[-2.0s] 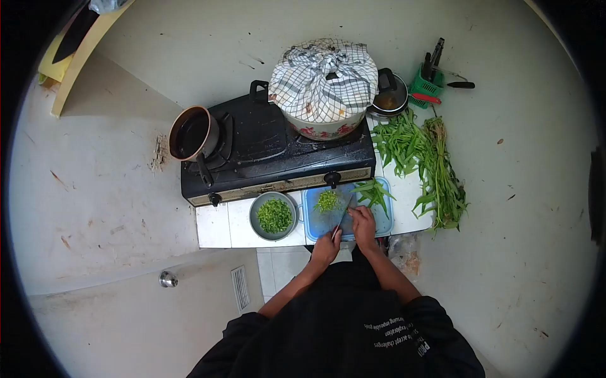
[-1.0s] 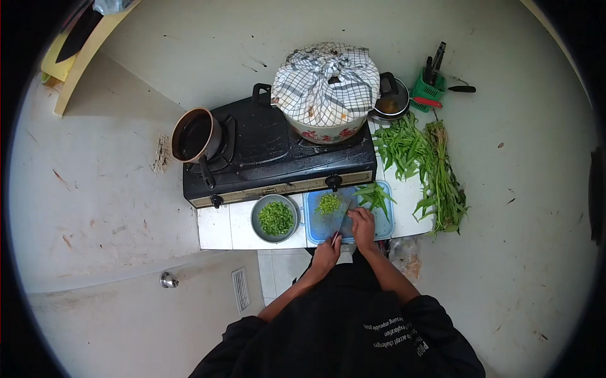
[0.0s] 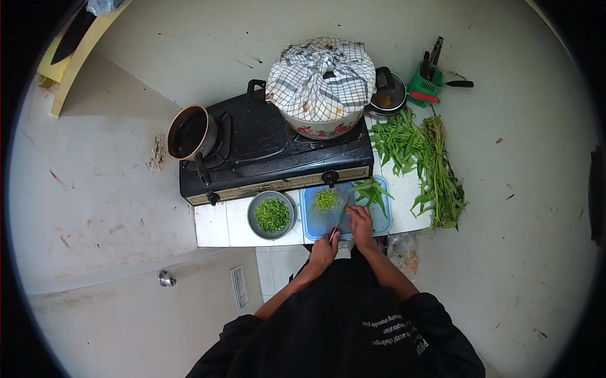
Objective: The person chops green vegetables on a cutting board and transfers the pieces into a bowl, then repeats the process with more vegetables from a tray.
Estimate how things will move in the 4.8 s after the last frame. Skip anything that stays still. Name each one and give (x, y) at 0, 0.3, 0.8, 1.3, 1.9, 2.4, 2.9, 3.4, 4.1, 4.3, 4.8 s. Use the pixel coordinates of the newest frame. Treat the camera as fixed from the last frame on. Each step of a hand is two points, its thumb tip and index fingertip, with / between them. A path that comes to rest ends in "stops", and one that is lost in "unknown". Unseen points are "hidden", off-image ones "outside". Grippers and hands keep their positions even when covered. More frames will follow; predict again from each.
left hand: (338, 234)/(330, 241) (341, 228)/(334, 232) (335, 233)/(328, 240) (337, 238)/(329, 246) (336, 237)/(327, 244) (332, 235)/(325, 239) (333, 236)/(326, 242) (331, 244)/(323, 247) (339, 230)/(332, 237) (337, 235)/(329, 241) (336, 230)/(328, 236)

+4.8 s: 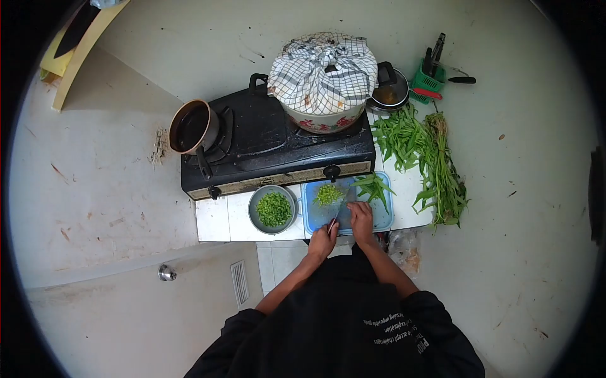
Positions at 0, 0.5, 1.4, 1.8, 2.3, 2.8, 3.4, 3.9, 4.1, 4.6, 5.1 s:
left hand: (337, 225)/(330, 231) (341, 224)/(335, 226) (338, 226)/(330, 231) (335, 233)/(326, 238) (333, 237)/(323, 240) (334, 234)/(326, 239) (335, 234)/(325, 239) (336, 234)/(328, 238) (336, 234)/(329, 238) (330, 235)/(323, 240) (336, 234)/(331, 237)

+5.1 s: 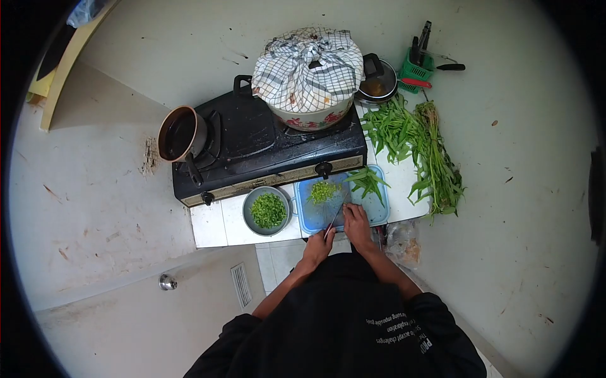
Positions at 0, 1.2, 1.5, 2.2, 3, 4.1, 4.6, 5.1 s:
red-handled kitchen knife: (333, 220) (336, 216) (338, 215) (333, 215) (332, 209) (328, 213) (325, 206) (328, 206)
left hand: (333, 231)/(328, 234) (333, 229)/(325, 235) (336, 229)/(327, 234) (331, 229)/(324, 236) (331, 221)/(324, 227) (327, 227)/(320, 231) (326, 218)/(319, 226) (327, 219)/(321, 229)
right hand: (346, 215)/(345, 207) (352, 213)/(349, 204) (351, 214)/(348, 204) (345, 215)/(347, 204) (342, 215)/(343, 204) (343, 216)/(343, 205) (348, 212)/(347, 206) (355, 201)/(355, 196)

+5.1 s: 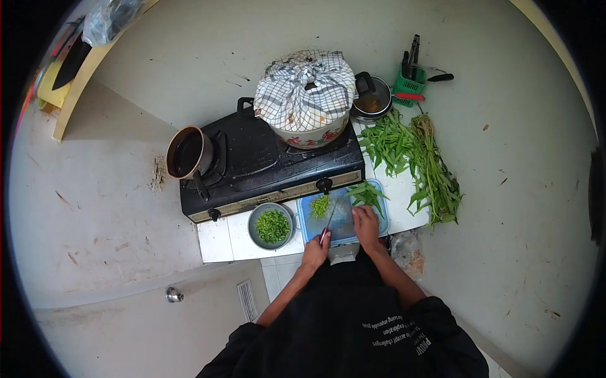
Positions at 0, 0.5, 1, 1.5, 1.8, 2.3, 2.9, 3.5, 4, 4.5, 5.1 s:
red-handled kitchen knife: (329, 220) (311, 231) (312, 220) (310, 224) (305, 219) (308, 215) (312, 227) (303, 230) (307, 230) (314, 230) (309, 226)
pile of chopped green stems: (319, 205) (319, 205) (318, 206) (315, 211) (315, 210) (315, 211) (317, 212) hidden hidden (336, 204) (266, 220)
left hand: (329, 233)/(323, 243) (313, 241)/(309, 250) (313, 236)/(306, 243) (310, 239)/(303, 246) (307, 235)/(299, 241) (309, 232)/(299, 237) (315, 241)/(311, 248) (307, 241)/(306, 249) (309, 241)/(307, 248) (315, 242)/(312, 250) (309, 246)/(305, 252)
right hand: (355, 214)/(355, 209) (330, 208)/(332, 196) (318, 210)/(321, 195) (317, 210)/(316, 198) (322, 208)/(320, 196) (322, 209)/(320, 195) (318, 214)/(317, 200) (311, 220)/(308, 206) (325, 216)/(315, 207) (337, 198)/(332, 192) (265, 218)/(263, 213)

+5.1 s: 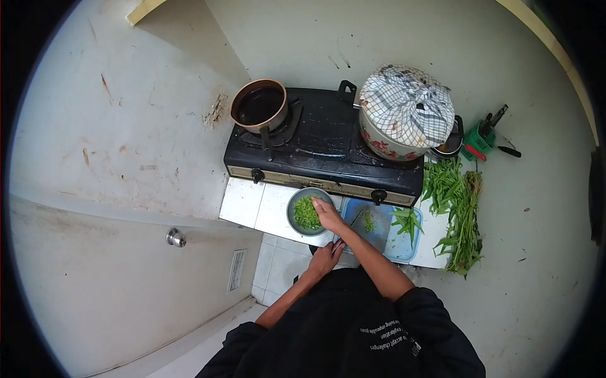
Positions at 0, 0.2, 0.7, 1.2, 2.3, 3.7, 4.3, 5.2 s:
red-handled kitchen knife: (349, 228) (349, 225) (355, 243) (355, 231) (342, 228) (341, 237) (355, 246) (343, 230)
left hand: (342, 246)/(333, 250) (340, 246)/(331, 249) (353, 251)/(342, 250) (351, 241)/(341, 245) (342, 239)/(333, 246) (340, 246)/(332, 249) (358, 248)/(348, 251) (343, 240)/(336, 246)
right hand: (312, 202)/(310, 196) (315, 207)/(312, 199) (349, 206)/(346, 201) (383, 220)/(384, 212) (364, 229)/(359, 214) (316, 209)/(311, 199) (356, 212)/(352, 204) (367, 225)/(361, 214)

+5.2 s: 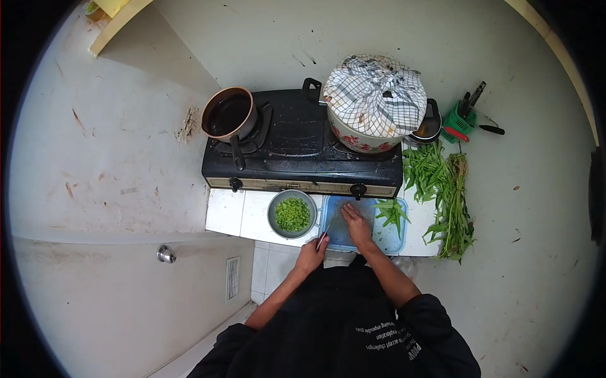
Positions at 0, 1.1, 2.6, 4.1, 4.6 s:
red-handled kitchen knife: (326, 229) hidden (339, 225) (337, 228) (335, 230)
long narrow green leaf: hidden hidden (392, 206) (355, 227) (355, 227)
right hand: (350, 221)/(342, 210) (291, 218)/(288, 214) (394, 200)/(394, 197) (404, 216)/(406, 209) (402, 214)/(398, 207)

